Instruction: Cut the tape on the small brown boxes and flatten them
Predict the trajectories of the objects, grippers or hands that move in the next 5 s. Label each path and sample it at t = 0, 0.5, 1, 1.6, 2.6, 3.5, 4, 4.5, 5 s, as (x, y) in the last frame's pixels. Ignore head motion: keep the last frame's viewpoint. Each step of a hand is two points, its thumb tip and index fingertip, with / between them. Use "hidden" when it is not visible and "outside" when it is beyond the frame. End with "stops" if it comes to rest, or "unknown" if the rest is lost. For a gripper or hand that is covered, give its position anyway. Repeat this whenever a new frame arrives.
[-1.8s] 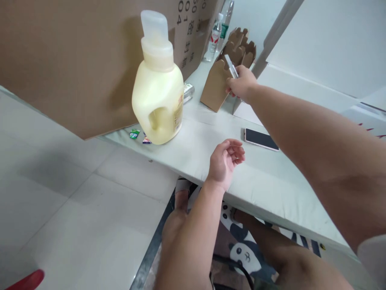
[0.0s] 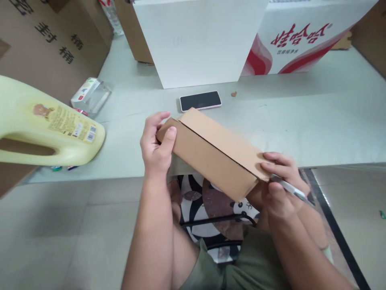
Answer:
small brown cardboard box: (214, 153) (206, 149) (220, 128) (233, 124) (236, 121) (261, 132) (276, 146) (240, 146) (239, 144)
white utility knife: (291, 189) (278, 170) (260, 179) (279, 171) (262, 174) outside (346, 158) (339, 158) outside
left hand: (174, 128)/(171, 118) (152, 129)/(159, 123) (167, 130)/(180, 140) (199, 136)/(195, 156) (216, 149)/(228, 134) (261, 162)/(255, 145) (271, 113)/(264, 103) (259, 107)/(246, 110) (261, 114)/(252, 116)
right hand: (268, 180)/(259, 166) (264, 161)/(259, 146) (242, 174)/(246, 149) (259, 161)/(267, 152) (251, 168)/(256, 141) (362, 169)/outside (382, 171)/(325, 146) (357, 170)/(319, 143) (373, 186)/(332, 174)

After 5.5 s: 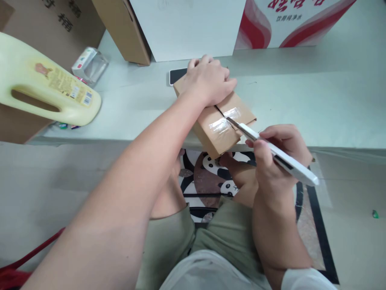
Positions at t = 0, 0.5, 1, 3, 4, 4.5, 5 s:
small brown cardboard box: (216, 118) (217, 118) (217, 117) hidden (201, 120) (192, 143) (177, 140)
white utility knife: (276, 153) (249, 155) (260, 157) (245, 119) (249, 115) stops
left hand: (234, 86)/(222, 87) (230, 84)/(224, 92) (230, 84)/(227, 95) unknown
right hand: (255, 141)/(256, 143) (235, 143)/(235, 145) (245, 145)/(245, 147) (242, 122)/(242, 114) (230, 135)/(237, 123) (257, 134)/(241, 144) (245, 131)/(241, 135)

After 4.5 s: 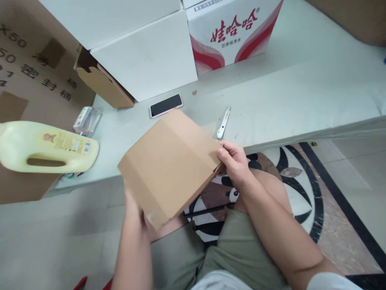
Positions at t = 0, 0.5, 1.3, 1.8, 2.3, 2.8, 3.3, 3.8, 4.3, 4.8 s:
small brown cardboard box: (170, 168) (157, 168) (179, 134) (229, 107) outside hidden hidden hidden hidden hidden
small brown cardboard box: (104, 82) (104, 82) (104, 82) (104, 82) (104, 82) (104, 82) (104, 82) (104, 82) (109, 89) (106, 129)
left hand: (143, 171)/(144, 172) (113, 176)/(120, 171) (133, 130)/(140, 127) (134, 124)/(154, 122) (132, 127)/(154, 129) (138, 128)/(158, 131) (113, 139)/(129, 140) (89, 143)/(106, 145) (94, 140)/(107, 143) (71, 153)/(82, 147)
right hand: (217, 148)/(213, 157) (215, 144)/(215, 147) (210, 140)/(214, 141) (248, 136)/(249, 142) (365, 54)/(374, 42) (265, 112)/(271, 104) (264, 113)/(266, 110) (181, 96)/(182, 92) (107, 91)/(96, 82) (110, 134)/(111, 138)

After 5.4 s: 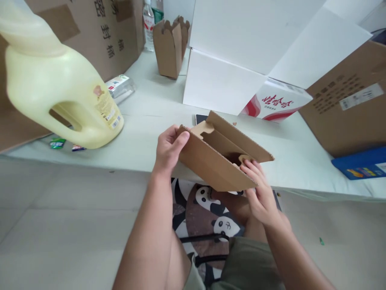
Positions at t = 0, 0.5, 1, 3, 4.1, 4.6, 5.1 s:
small brown cardboard box: (222, 155) (225, 151) (221, 163) (247, 133) (234, 142) (221, 145) (220, 146)
white utility knife: (258, 160) (258, 160) (258, 160) (258, 160) (258, 160) (258, 160) (253, 168)
left hand: (188, 130)/(188, 136) (200, 132)/(194, 121) (194, 131)/(202, 129) unknown
right hand: (247, 184)/(240, 168) (256, 177)/(266, 161) (245, 187)/(242, 170) (252, 190)/(263, 161) (261, 153)/(254, 149) (248, 161)/(239, 149) (251, 171)/(251, 169)

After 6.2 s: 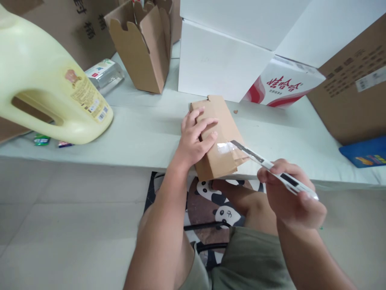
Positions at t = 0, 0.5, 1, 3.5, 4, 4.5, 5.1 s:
small brown cardboard box: (217, 137) (217, 137) (218, 137) (240, 146) (236, 155) (228, 129) (217, 128)
white utility knife: (276, 171) (265, 167) (294, 171) hidden hidden hidden hidden
left hand: (215, 134)/(217, 124) (212, 133)/(216, 125) (210, 131)/(214, 123) (209, 130)/(208, 128) (197, 121)/(188, 137) (183, 122)/(182, 127) (187, 123)/(184, 131)
right hand: (303, 192)/(274, 175) (294, 181)/(266, 176) (327, 185)/(295, 179) (292, 165)/(292, 172) (306, 167)/(296, 163) (259, 181)/(288, 156) (237, 175)/(258, 148)

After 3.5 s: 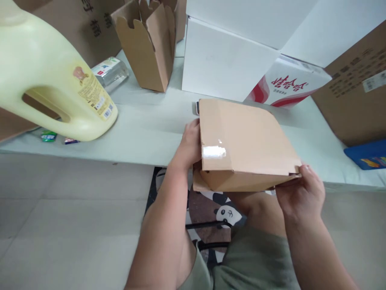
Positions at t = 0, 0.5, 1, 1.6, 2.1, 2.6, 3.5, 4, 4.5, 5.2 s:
small brown cardboard box: (244, 145) (240, 154) (233, 128) (221, 126) (230, 150) (238, 167) (245, 176) (236, 168) (242, 140) (363, 146)
left hand: (213, 129)/(212, 127) (201, 119)/(192, 135) (187, 120)/(186, 126) (191, 121)/(188, 129) (192, 118)/(192, 127) unknown
right hand: (296, 165)/(296, 172) (310, 167)/(300, 163) (263, 180)/(293, 155) (240, 174)/(262, 147) (287, 165)/(288, 155) (279, 172)/(279, 158) (284, 172)/(278, 159) (272, 171)/(269, 164) (304, 174)/(284, 176) (343, 173)/(352, 179)

